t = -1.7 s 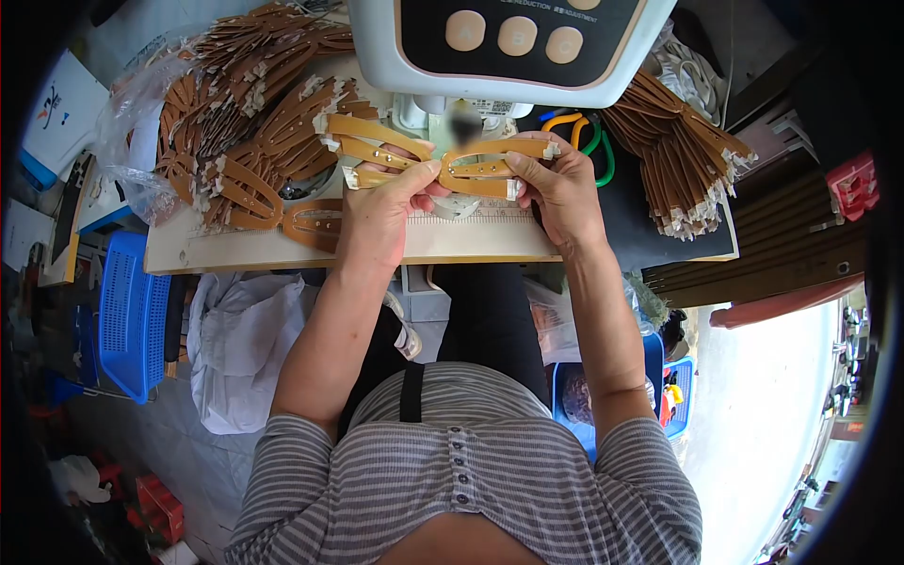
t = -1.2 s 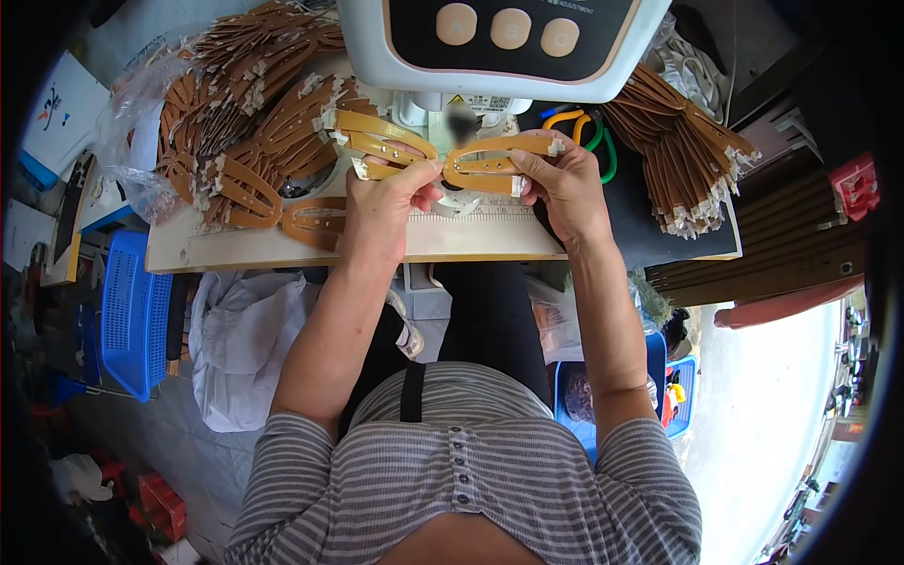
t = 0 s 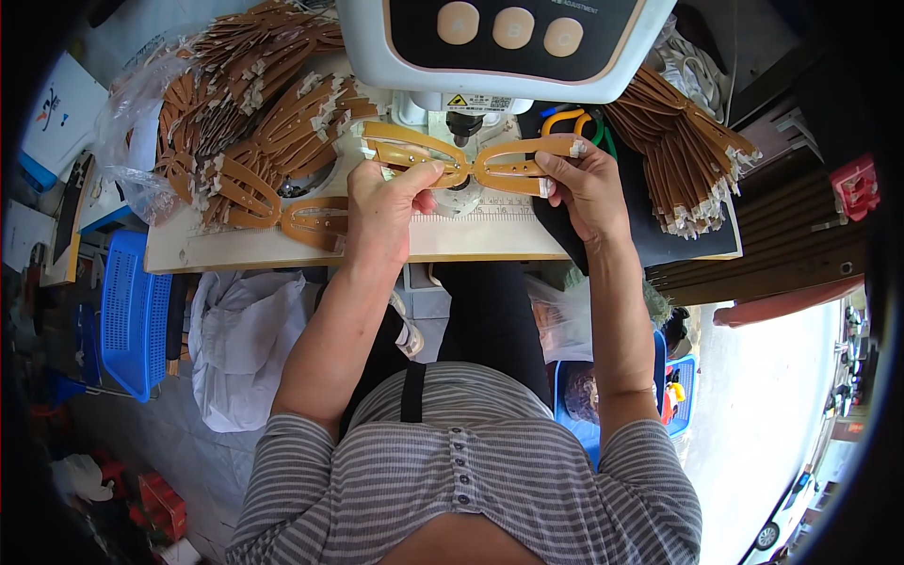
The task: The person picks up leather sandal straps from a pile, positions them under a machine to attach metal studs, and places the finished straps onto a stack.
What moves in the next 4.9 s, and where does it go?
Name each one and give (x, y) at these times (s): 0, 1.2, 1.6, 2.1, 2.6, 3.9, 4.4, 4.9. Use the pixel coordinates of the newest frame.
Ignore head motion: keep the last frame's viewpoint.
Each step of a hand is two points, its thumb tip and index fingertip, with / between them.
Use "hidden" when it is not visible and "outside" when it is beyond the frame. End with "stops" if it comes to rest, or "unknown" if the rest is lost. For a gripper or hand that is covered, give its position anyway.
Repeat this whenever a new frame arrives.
tan leather sandal strap: (472, 168) (502, 171) (501, 170) (517, 169) (518, 171) (698, 136) hidden hidden
tan leather sandal strap: (280, 215) (280, 215) (280, 215) (280, 215) (280, 215) (280, 215) (280, 215) (287, 240)
left hand: (435, 165)/(430, 158) (434, 163)/(431, 152) (432, 161)/(430, 153) (439, 162)/(436, 154) (439, 167)/(432, 156) (415, 240)/(413, 217) (248, 243)/(234, 236) (267, 248)/(216, 230)
right hand: (540, 155)/(541, 150) (562, 157)/(563, 156) (563, 157)/(564, 154) (576, 150)/(577, 148) (581, 163)/(582, 158) (759, 188)/(757, 181) (751, 139)/(772, 141) (397, 305)/(402, 288)

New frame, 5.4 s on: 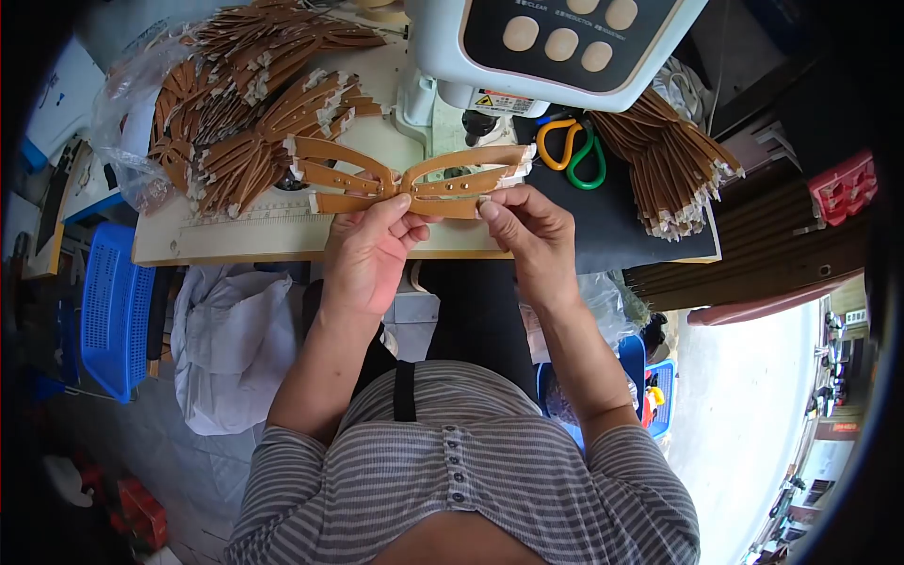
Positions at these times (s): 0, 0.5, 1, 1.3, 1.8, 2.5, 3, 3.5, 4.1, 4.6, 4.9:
tan leather sandal strap: (400, 184) (401, 170) (404, 168) (405, 167) (406, 165) (418, 163) (440, 165) (443, 163) (468, 167) stops
left hand: (397, 200)/(400, 179) (406, 174)/(400, 159) (416, 165)/(403, 150) (416, 165)/(404, 149) (420, 162)/(406, 146) (431, 160)/(416, 148) (433, 158)/(427, 149) (437, 158)/(430, 150) (439, 158)/(436, 151) stops
right hand: (485, 210)/(482, 199) (486, 157)/(483, 159) (480, 150)/(481, 144) (480, 154)/(481, 145) (486, 152)/(487, 142) (492, 154)/(496, 144) (516, 154)/(518, 147) (516, 154)/(521, 152) (541, 155)/(546, 155) stops

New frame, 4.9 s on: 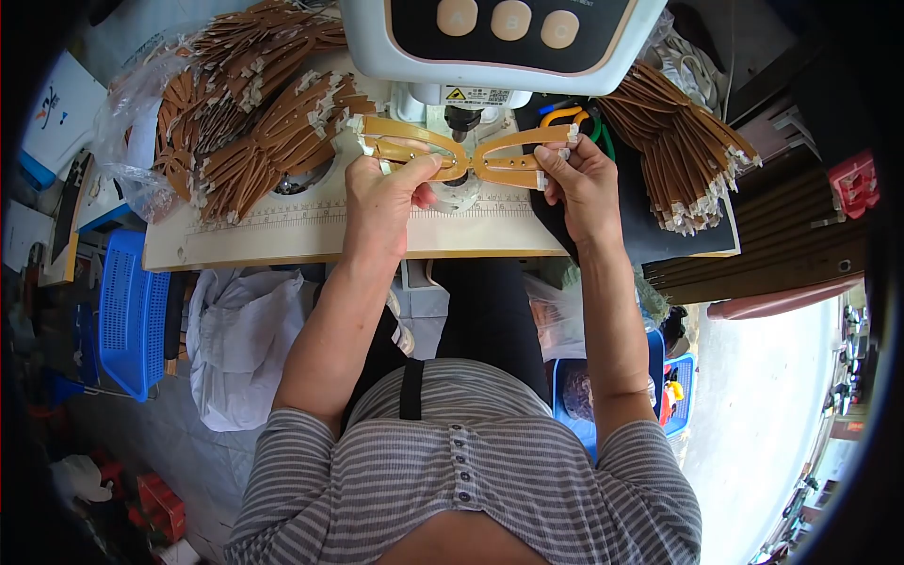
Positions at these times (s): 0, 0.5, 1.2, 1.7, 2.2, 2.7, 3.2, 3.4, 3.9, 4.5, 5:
tan leather sandal strap: (470, 162) (471, 164) (499, 163) (500, 163) (511, 164) (511, 165) (450, 201) (451, 205) (483, 209) (515, 226) (730, 112)
left hand: (433, 158)/(430, 153) (423, 155)/(426, 152) (435, 155)/(434, 145) (438, 156)/(434, 149) (436, 156)/(439, 153) (436, 158)/(437, 152) (363, 221)/(351, 210) (362, 228)/(348, 221) (393, 230)/(375, 224) (426, 233)/(413, 226) (415, 223)/(418, 216)
right hand: (541, 150)/(546, 150) (544, 150)/(550, 149) (565, 149)/(569, 150) (564, 150)/(569, 151) (578, 151)/(582, 151) (577, 156)/(581, 156) (563, 241)/(563, 227) (565, 245)/(564, 236) (581, 255)/(589, 244) (610, 261)/(620, 249) (782, 167)/(780, 160)

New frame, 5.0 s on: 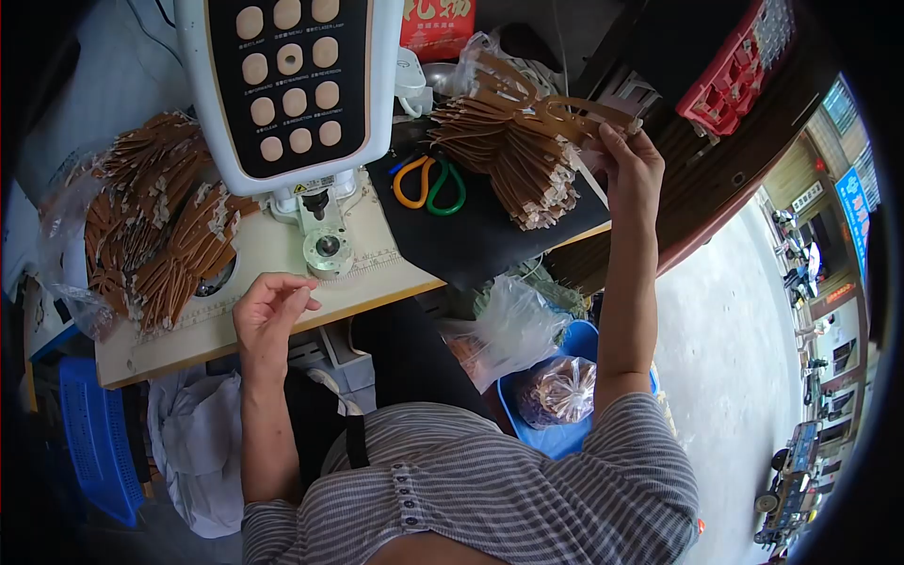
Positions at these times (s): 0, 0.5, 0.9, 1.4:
tan leather sandal strap: (541, 107) (511, 112) (514, 113) (545, 107)
left hand: (303, 290)/(305, 285) (279, 285)/(282, 280) (289, 285)/(291, 280) (374, 289)/(383, 276)
right hand: (604, 128)/(602, 124) (567, 120)/(578, 126) (576, 109)/(574, 123) (569, 132)/(578, 127)

